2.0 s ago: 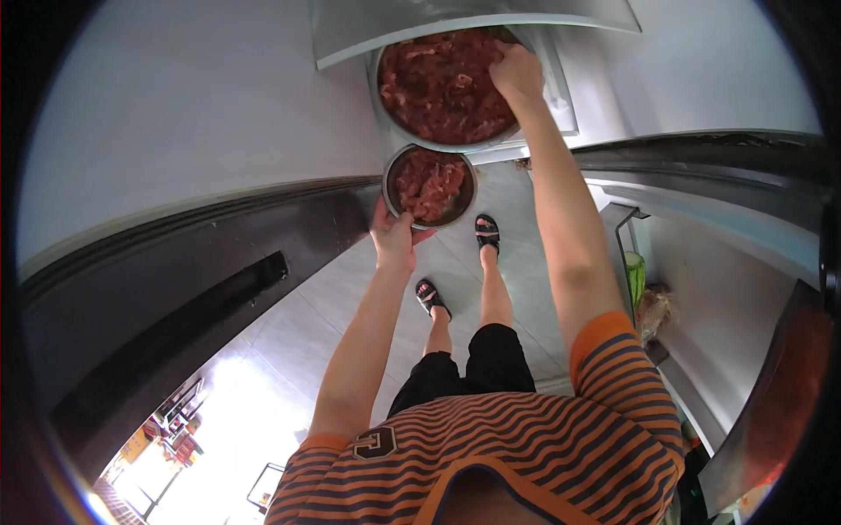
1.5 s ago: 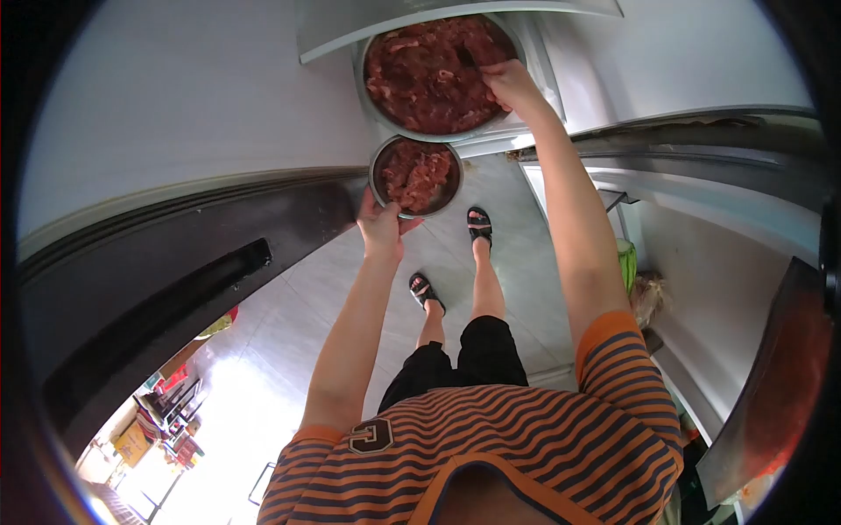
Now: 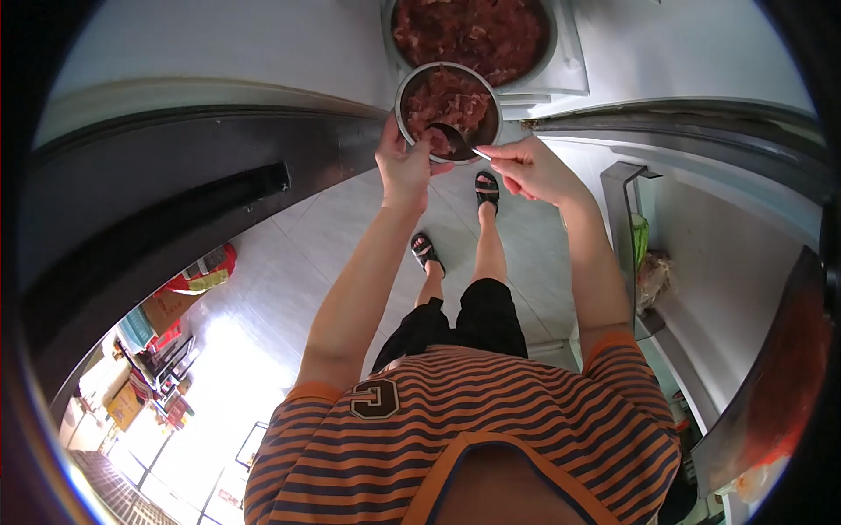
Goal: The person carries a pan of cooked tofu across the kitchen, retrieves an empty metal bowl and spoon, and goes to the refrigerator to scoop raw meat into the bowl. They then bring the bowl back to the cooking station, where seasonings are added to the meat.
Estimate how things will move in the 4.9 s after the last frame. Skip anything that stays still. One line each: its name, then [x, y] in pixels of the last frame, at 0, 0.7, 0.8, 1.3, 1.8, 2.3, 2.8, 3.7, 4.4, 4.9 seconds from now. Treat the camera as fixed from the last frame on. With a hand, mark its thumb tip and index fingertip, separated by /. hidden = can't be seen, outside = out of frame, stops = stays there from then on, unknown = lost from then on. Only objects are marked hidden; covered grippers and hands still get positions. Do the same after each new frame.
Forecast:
small metal bowl of raw meat: [448, 113] [443, 100] [439, 100] [470, 104] [469, 110] [452, 195] [355, 327] [341, 368] [632, 334] [751, 382]
metal spoon: [470, 147] [532, 35] [523, 48] [509, 92] [494, 124] [484, 228] [386, 357] [374, 387] [616, 357] [735, 394]
gray refrigerator door: [710, 262] [710, 262] [710, 262] [710, 262] [710, 262] [710, 262] [734, 254] [552, 318] [780, 119] hidden
left hand: [430, 140]/[418, 109] [420, 138]/[407, 101] [419, 138]/[404, 102] [442, 139]/[428, 99] [437, 146]/[428, 104] [416, 231]/[412, 189] [326, 349]/[320, 314] [325, 388]/[309, 358] [607, 354]/[628, 317] [756, 376]/[765, 365]
right hand: [495, 165]/[478, 154] [549, 51]/[546, 37] [540, 73]/[534, 57] [527, 130]/[520, 111] [519, 153]/[508, 133] [501, 267]/[510, 226] [735, 495]/[755, 454] outside [639, 410]/[642, 402] [700, 443]/[699, 441]

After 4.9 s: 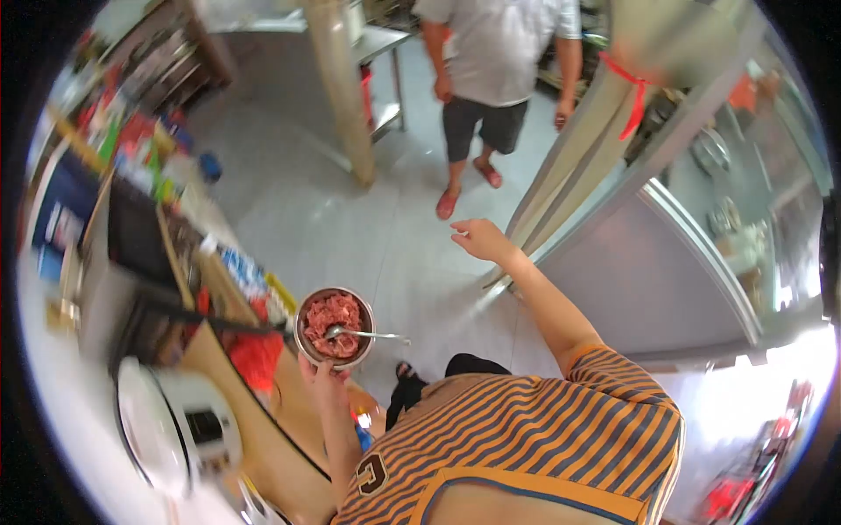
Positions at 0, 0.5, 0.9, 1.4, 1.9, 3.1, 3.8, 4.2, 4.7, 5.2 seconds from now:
small metal bowl of raw meat: [334, 328] [374, 181] [348, 127] [427, 51] [470, 36] [545, 15] [549, 19] [551, 19] [548, 19] [541, 17]
metal spoon: [368, 335] [396, 196] [361, 140] [433, 61] [474, 43] [548, 19] [555, 23] [556, 23] [553, 23] [547, 21]
left hand: [327, 362]/[305, 341] [354, 204]/[347, 188] [330, 138]/[328, 128] [413, 54]/[415, 49] [458, 35]/[459, 34] [539, 13]/[540, 13] [544, 17]/[543, 17] [546, 17]/[544, 16] [543, 17]/[541, 17] [537, 16]/[533, 14]
right hand: [453, 238]/[451, 229] [488, 179]/[491, 178] [419, 123]/[422, 124] [465, 91]/[466, 95] [509, 52]/[510, 56] [566, 22]/[569, 28] [564, 23]/[563, 24] [565, 15]/[563, 15] [563, 20]/[563, 21] [541, 15]/[540, 15]

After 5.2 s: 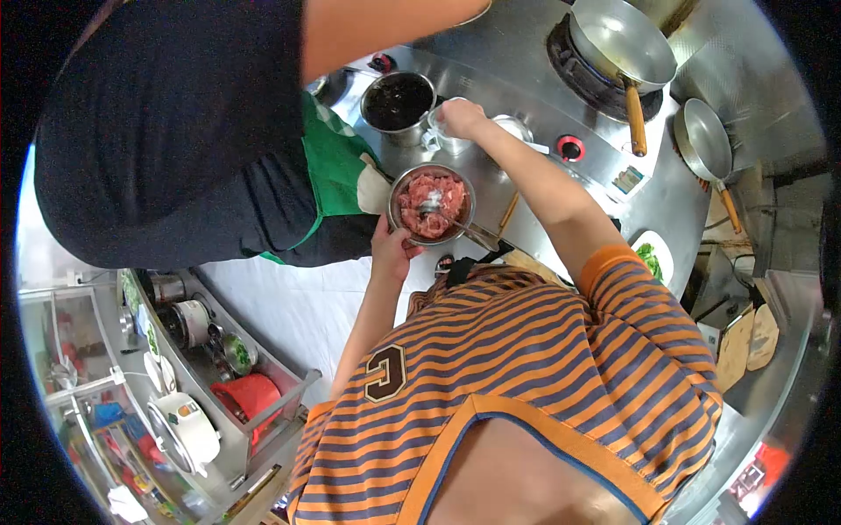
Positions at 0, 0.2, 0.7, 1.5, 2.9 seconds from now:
small metal bowl of raw meat: [431, 203] [421, 210] [428, 217] [436, 174] [404, 206]
metal spoon: [459, 224] [451, 229] [451, 228] [467, 192] [430, 224]
white plastic seasoning spoon: [443, 121] [442, 118] [461, 112] [458, 141] hidden
left hand: [409, 232]/[399, 202] [399, 239]/[387, 209] [401, 237]/[390, 209] [417, 202]/[407, 175] [383, 238]/[371, 211]
right hand: [448, 121]/[442, 117] [455, 115]/[452, 113] [465, 114]/[463, 115] [483, 128]/[479, 125] [408, 108]/[403, 107]

